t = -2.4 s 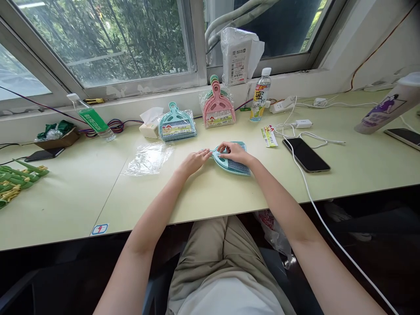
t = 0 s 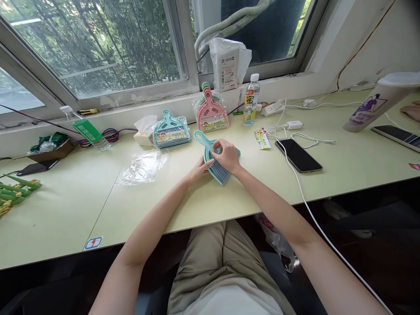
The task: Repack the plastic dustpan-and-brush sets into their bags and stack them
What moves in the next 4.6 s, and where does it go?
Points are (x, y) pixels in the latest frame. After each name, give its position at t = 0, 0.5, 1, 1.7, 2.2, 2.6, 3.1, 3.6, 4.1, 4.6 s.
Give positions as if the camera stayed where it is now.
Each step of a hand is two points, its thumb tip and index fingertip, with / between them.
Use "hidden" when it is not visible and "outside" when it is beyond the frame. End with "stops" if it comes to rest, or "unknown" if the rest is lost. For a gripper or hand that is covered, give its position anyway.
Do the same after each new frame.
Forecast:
teal dustpan-and-brush set: (217, 159) (201, 151) (202, 151) (202, 150) (202, 151) (204, 153) (206, 154) (204, 150) stops
colorful paper label: (262, 138) (262, 134) (247, 139) (242, 143) (230, 139) (215, 156) (213, 157) (210, 154) stops
left hand: (212, 158)/(215, 153) (196, 156)/(195, 152) (198, 155)/(195, 151) (201, 160)/(195, 150) (203, 162)/(198, 148) (203, 157)/(200, 151) (208, 164)/(204, 152) (204, 161)/(199, 151) (204, 160)/(197, 147) (204, 161)/(199, 151)
right hand: (212, 151)/(213, 149) (249, 144)/(254, 137) (251, 146)/(252, 137) (249, 151)/(253, 138) (241, 128)/(243, 128) (220, 144)/(223, 143) (220, 147)/(221, 145) (226, 142)/(229, 141) (213, 151)/(213, 149) (213, 151)/(213, 148)

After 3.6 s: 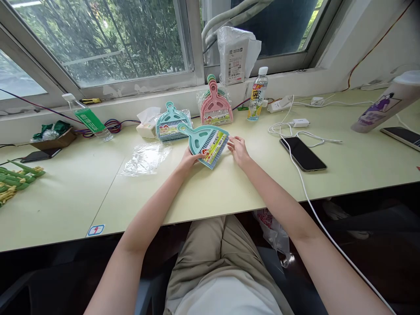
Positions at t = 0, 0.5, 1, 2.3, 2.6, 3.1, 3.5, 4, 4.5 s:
clear plastic bag: (146, 159) (146, 159) (146, 159) (146, 159) (141, 161) (142, 158) (161, 150) (167, 136) (167, 134)
left hand: (207, 155)/(202, 145) (207, 154)/(200, 141) (207, 155)/(202, 145) (166, 130)/(166, 131) (163, 154)/(155, 149) (155, 149)/(154, 149) (172, 144)/(172, 144) (172, 141)/(174, 141) (182, 141)/(184, 140)
right hand: (229, 137)/(233, 137) (216, 146)/(216, 143) (216, 146)/(216, 143) (215, 143)/(218, 138) (216, 145)/(219, 140) (215, 147)/(217, 142) (216, 143)/(217, 138) (214, 147)/(217, 141) (212, 147)/(215, 141)

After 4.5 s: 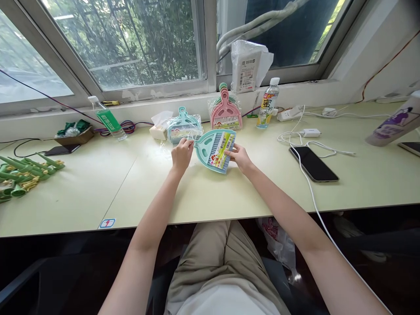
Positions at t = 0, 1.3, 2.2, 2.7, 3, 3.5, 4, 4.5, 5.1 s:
teal dustpan-and-brush set: (214, 150) (214, 149) (217, 142) (219, 139) (218, 138) (220, 140) (219, 139) (221, 139) (218, 142)
clear plastic bag: (182, 136) (183, 143) (196, 127) (204, 127) (204, 127) (204, 128) (202, 129) (206, 129) (202, 135)
left hand: (193, 143)/(194, 143) (205, 145)/(206, 145) (186, 134)/(176, 130) (212, 143)/(213, 138) (214, 145)/(210, 136) (216, 149)/(193, 134) (213, 151)/(214, 152) (215, 153)/(218, 153) (215, 154)/(215, 155)

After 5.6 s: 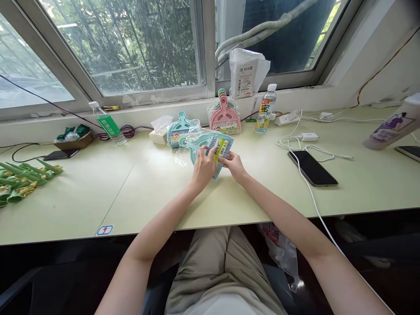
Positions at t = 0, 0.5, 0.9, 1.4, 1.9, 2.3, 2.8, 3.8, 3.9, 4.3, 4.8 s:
teal dustpan-and-brush set: (211, 152) (205, 158) (205, 159) (207, 155) (218, 145) (222, 142) (215, 147) (201, 154) (207, 149) (221, 142) (222, 142)
colorful paper label: (220, 155) (215, 160) (215, 160) (216, 156) (224, 151) (228, 149) (222, 151) (210, 159) (215, 155) (226, 149) (226, 149)
clear plastic bag: (198, 149) (194, 155) (195, 156) (201, 154) (213, 143) (219, 142) (215, 147) (203, 155) (208, 151) (222, 144) (222, 144)
left hand: (210, 160)/(215, 148) (210, 155)/(214, 149) (213, 157)/(213, 149) (216, 160)/(221, 149) (205, 146)/(198, 141) (219, 154)/(224, 153) (185, 141)/(203, 138) (208, 149)/(218, 147) (205, 148)/(213, 144) (216, 151)/(212, 142) (219, 157)/(212, 148)
right hand: (216, 158)/(218, 153) (213, 161)/(214, 157) (212, 162)/(214, 157) (214, 161)/(217, 156) (223, 150)/(227, 149) (229, 148)/(231, 148) (222, 152)/(225, 150) (214, 159)/(213, 155) (218, 155)/(217, 151) (227, 150)/(230, 148) (226, 151)/(229, 149)

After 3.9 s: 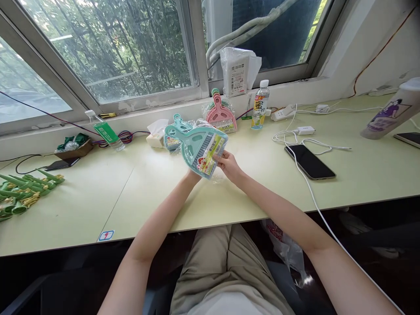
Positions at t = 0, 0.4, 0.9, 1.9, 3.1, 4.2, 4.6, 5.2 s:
teal dustpan-and-brush set: (202, 150) (216, 142) (216, 142) (200, 143) (217, 143) (210, 142) (210, 141) (215, 143)
colorful paper label: (211, 155) (221, 148) (221, 148) (203, 147) (219, 149) (211, 150) (212, 150) (215, 148)
clear plastic bag: (203, 151) (216, 144) (216, 144) (201, 143) (217, 144) (210, 144) (210, 143) (215, 144)
left hand: (201, 149)/(208, 144) (211, 151)/(207, 142) (214, 157)/(208, 149) (194, 152)/(195, 149) (205, 153)/(200, 140) (195, 149)/(198, 160) (196, 149)/(190, 142) (207, 155)/(205, 152)
right hand: (212, 155)/(212, 151) (222, 149)/(225, 147) (221, 150)/(224, 148) (229, 146)/(225, 145) (233, 142)/(234, 134) (221, 148)/(222, 152) (220, 149)/(222, 152) (229, 141)/(228, 147)

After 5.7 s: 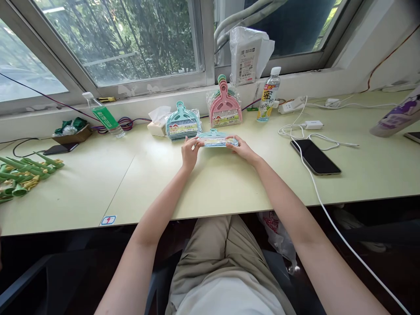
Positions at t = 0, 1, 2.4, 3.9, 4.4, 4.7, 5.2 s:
teal dustpan-and-brush set: (217, 139) (213, 144) (215, 137) (183, 126) (180, 120) (182, 122) (182, 123)
colorful paper label: (217, 142) (214, 147) (215, 144) (183, 131) (179, 124) (181, 126) (181, 128)
clear plastic bag: (217, 139) (213, 144) (215, 138) (183, 127) (180, 121) (182, 123) (182, 124)
right hand: (224, 145)/(225, 140) (228, 142)/(224, 144) (231, 142)/(235, 133) (197, 130)/(202, 126) (193, 120)/(197, 117) (195, 121)/(197, 117) (195, 123)/(200, 120)

